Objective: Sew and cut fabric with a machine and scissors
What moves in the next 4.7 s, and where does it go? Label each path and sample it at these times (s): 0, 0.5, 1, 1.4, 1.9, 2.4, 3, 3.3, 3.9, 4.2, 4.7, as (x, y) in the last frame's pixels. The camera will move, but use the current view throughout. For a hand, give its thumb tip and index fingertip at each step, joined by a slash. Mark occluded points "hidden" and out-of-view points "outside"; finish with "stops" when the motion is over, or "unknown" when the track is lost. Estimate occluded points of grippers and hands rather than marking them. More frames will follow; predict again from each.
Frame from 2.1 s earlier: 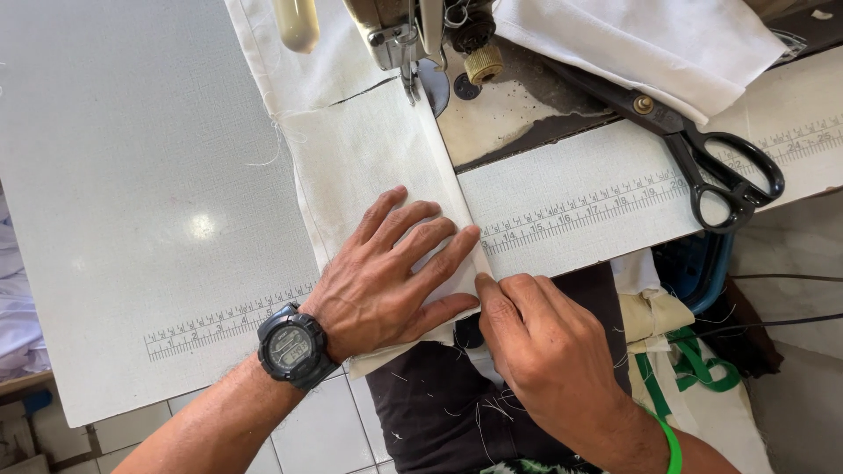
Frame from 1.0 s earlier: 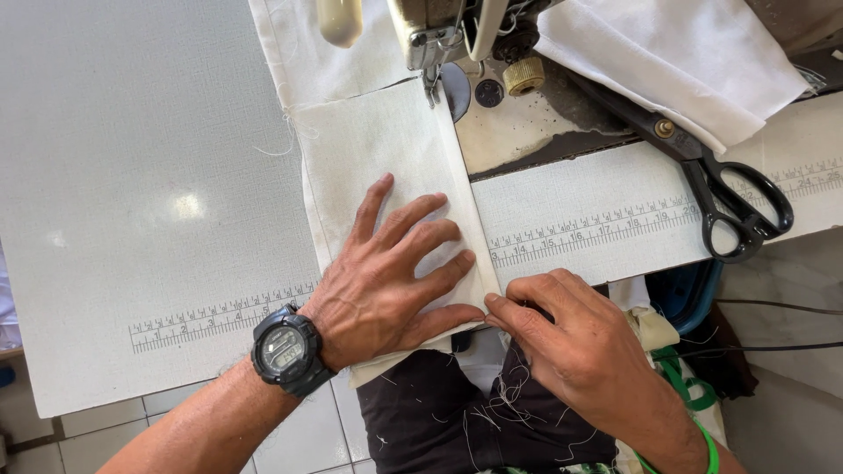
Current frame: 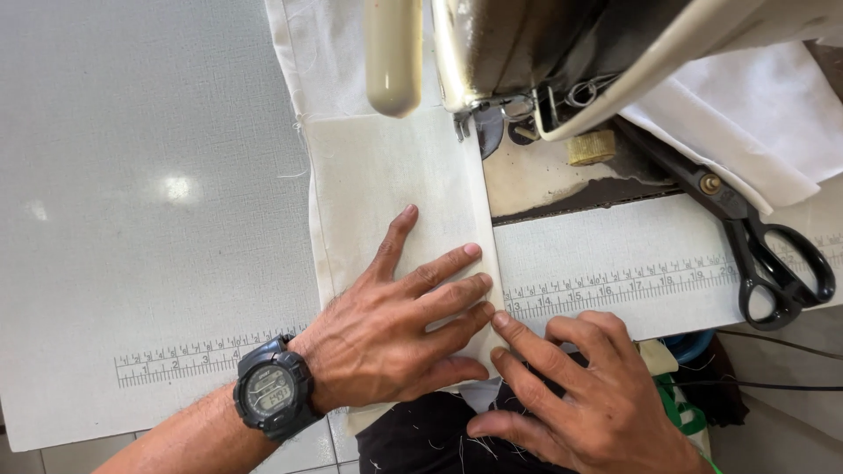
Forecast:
white hemmed fabric piece: (399, 244) (396, 187) (380, 109) (397, 105) (406, 109) (406, 105) (386, 83) (380, 80) (358, 39) outside outside
left hand: (493, 371)/(484, 315) (478, 310)/(483, 250) (464, 235)/(471, 178) (468, 218)/(481, 191) (489, 244)/(492, 208) (492, 253)/(488, 211) (470, 223)/(476, 189) (465, 210)/(474, 173) (455, 170)/(456, 141) (423, 95)/(418, 74) (389, 14)/(398, 8)
right hand: (467, 428)/(496, 352) (457, 357)/(494, 291) (454, 283)/(488, 221) (491, 246)/(507, 198) (495, 247)/(498, 202) (495, 244)/(497, 202) (488, 218)/(483, 171) (491, 208)/(486, 164) (480, 196)/(480, 144) (488, 197)/(506, 157) (503, 162)/(536, 179)

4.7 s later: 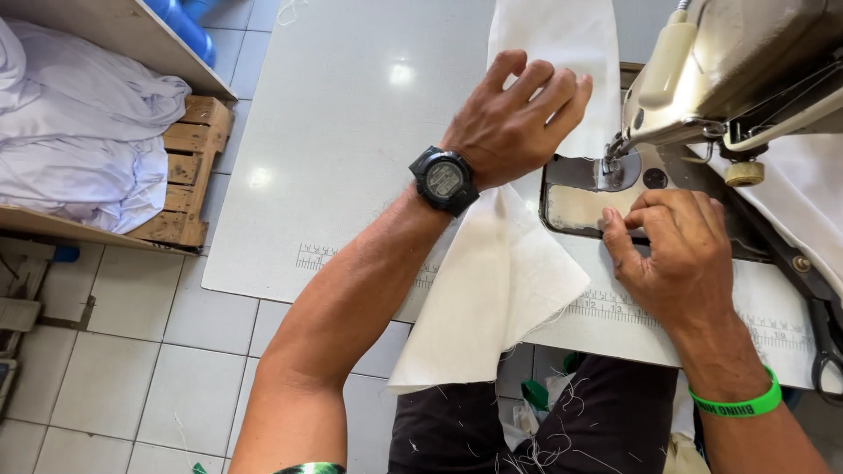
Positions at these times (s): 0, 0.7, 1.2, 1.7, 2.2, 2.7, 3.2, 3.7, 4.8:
white hemmed fabric piece: (556, 53) (555, 89) stops
cream fabric piece: (485, 283) (485, 283) (485, 297) (460, 290) (559, 296) (538, 276) (561, 278) (575, 236) (582, 253)
left hand: (568, 82)/(582, 79) (548, 228)/(546, 212) (542, 225)/(538, 225) (555, 248)/(546, 233) (559, 223)/(531, 193) (492, 240)/(493, 192) (591, 178)/(573, 188) (593, 151)/(598, 129) (534, 329)/(535, 315)
right hand: (610, 210)/(635, 231) (438, 394)/(429, 372) (487, 393)/(477, 374) (539, 319)/(565, 272) (600, 253)/(638, 211) (611, 239)/(654, 197) (599, 280)/(610, 254) (673, 313)/(679, 273) (703, 466)/(680, 450)

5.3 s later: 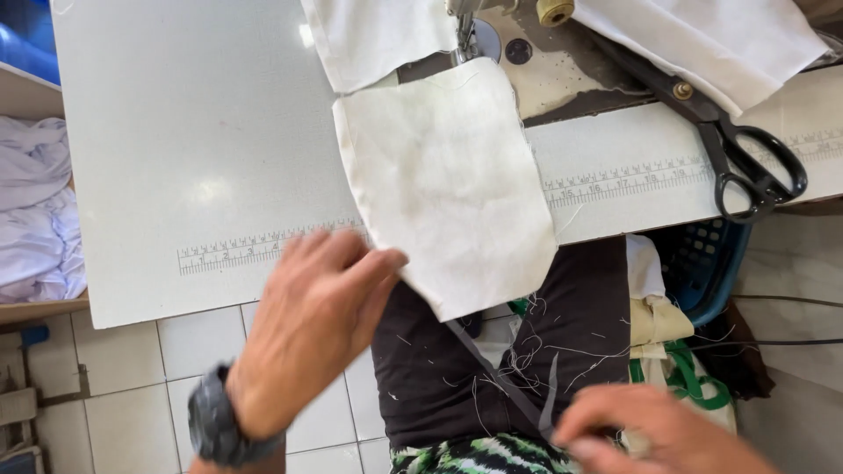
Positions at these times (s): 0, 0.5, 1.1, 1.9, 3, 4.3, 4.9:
cream fabric piece: (445, 184) (419, 182) (419, 182) (419, 182) (444, 201) (469, 192) (461, 195)
black tailor scissors: (705, 112) (705, 112) (669, 94) (522, 350) (707, 128) (767, 79) (767, 79)
left hand: (397, 283)/(396, 266) (375, 338)/(385, 312) (355, 355)/(384, 342) (359, 349)/(367, 347) (484, 86)/(490, 41) (478, 65)/(487, 39) (481, 42)/(490, 31)
right hand: (574, 434)/(553, 442) (543, 337)/(546, 332) (602, 67)/(620, 44) (437, 343)/(447, 311) (586, 131)/(605, 70) (524, 138)/(531, 121) (517, 142)/(529, 121)

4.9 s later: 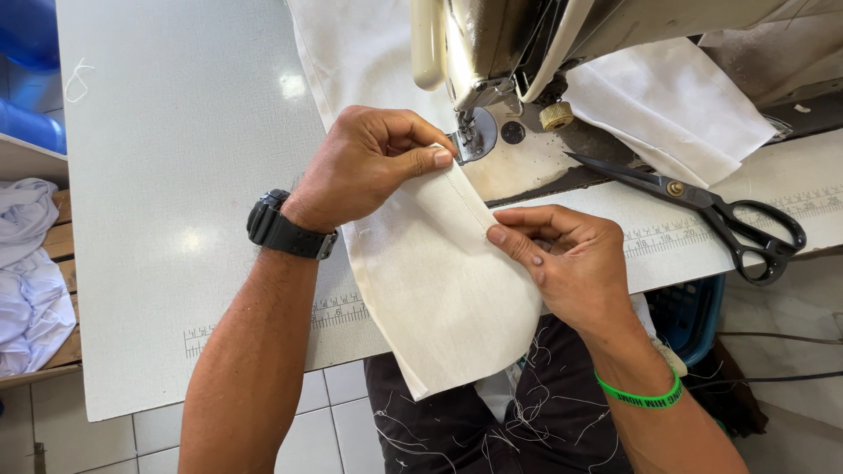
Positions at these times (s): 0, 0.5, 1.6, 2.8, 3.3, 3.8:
cream fabric piece: (441, 274) (444, 279) (430, 283) (436, 291) (425, 299) (428, 302)
left hand: (452, 150)/(460, 140) (460, 158)/(462, 149) (436, 167)/(456, 168) (483, 170)/(470, 157) (476, 221)/(465, 193) (486, 228)/(463, 198)
right hand: (491, 231)/(500, 211) (498, 238)/(504, 222) (488, 258)/(490, 250) (487, 253)/(490, 252) (472, 337)/(481, 269) (512, 203)/(481, 177)

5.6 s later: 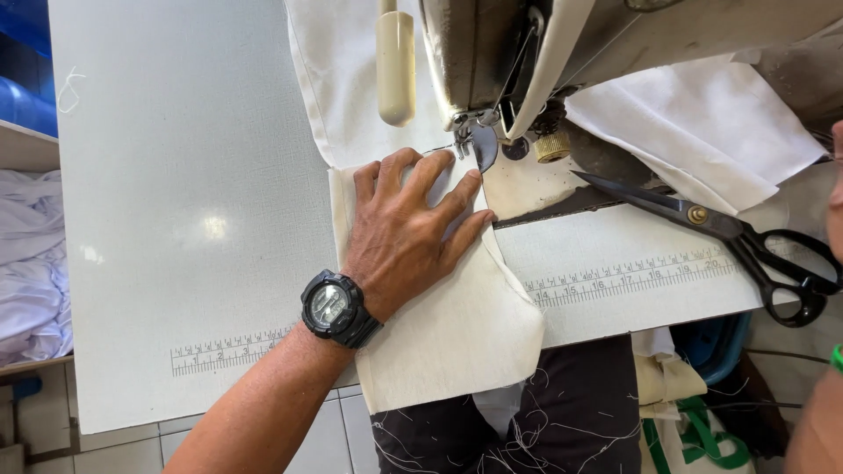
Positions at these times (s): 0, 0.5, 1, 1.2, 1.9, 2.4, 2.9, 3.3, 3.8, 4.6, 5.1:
cream fabric piece: (432, 283) (434, 280) (436, 272) (432, 263) (426, 241) (432, 242) (434, 244) (435, 241) (433, 242) (432, 238) (419, 240)
left hand: (487, 212)/(474, 177) (487, 209)/(476, 174) (486, 206)/(475, 165) (477, 197)/(468, 169) (481, 276)/(484, 262) (481, 257)/(488, 238) (463, 242)/(511, 251) (503, 267)/(512, 263) (495, 268)/(512, 270) (490, 280)/(488, 252) (490, 315)/(486, 280)

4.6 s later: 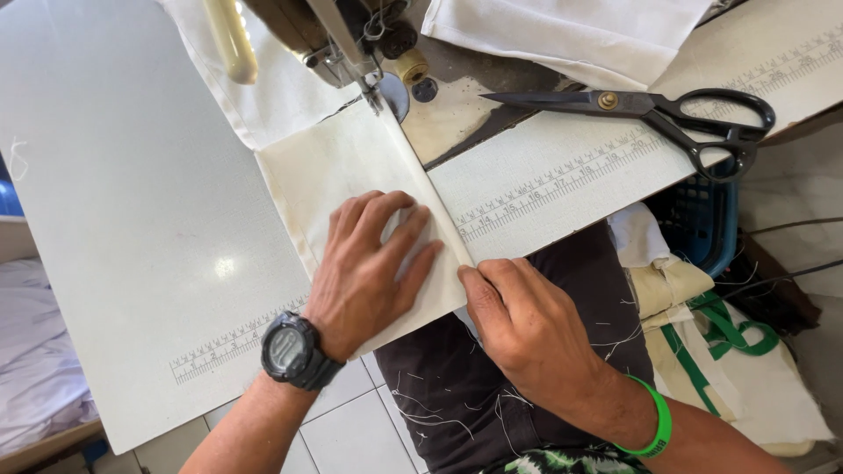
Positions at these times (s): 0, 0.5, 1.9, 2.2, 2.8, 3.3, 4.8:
cream fabric piece: (366, 217) (357, 223) (359, 238) (358, 229) (333, 170) (327, 138) (329, 144)
left hand: (439, 243)/(427, 216) (442, 276)/(429, 243) (440, 284)/(438, 247) (440, 278)/(438, 241) (418, 225)/(420, 186) (410, 191)/(408, 150) (442, 272)/(429, 214)
right hand: (476, 276)/(468, 270) (492, 285)/(458, 269) (453, 362)/(460, 292) (446, 348)/(459, 285) (410, 281)/(428, 227) (447, 222)/(453, 198) (448, 260)/(431, 215)

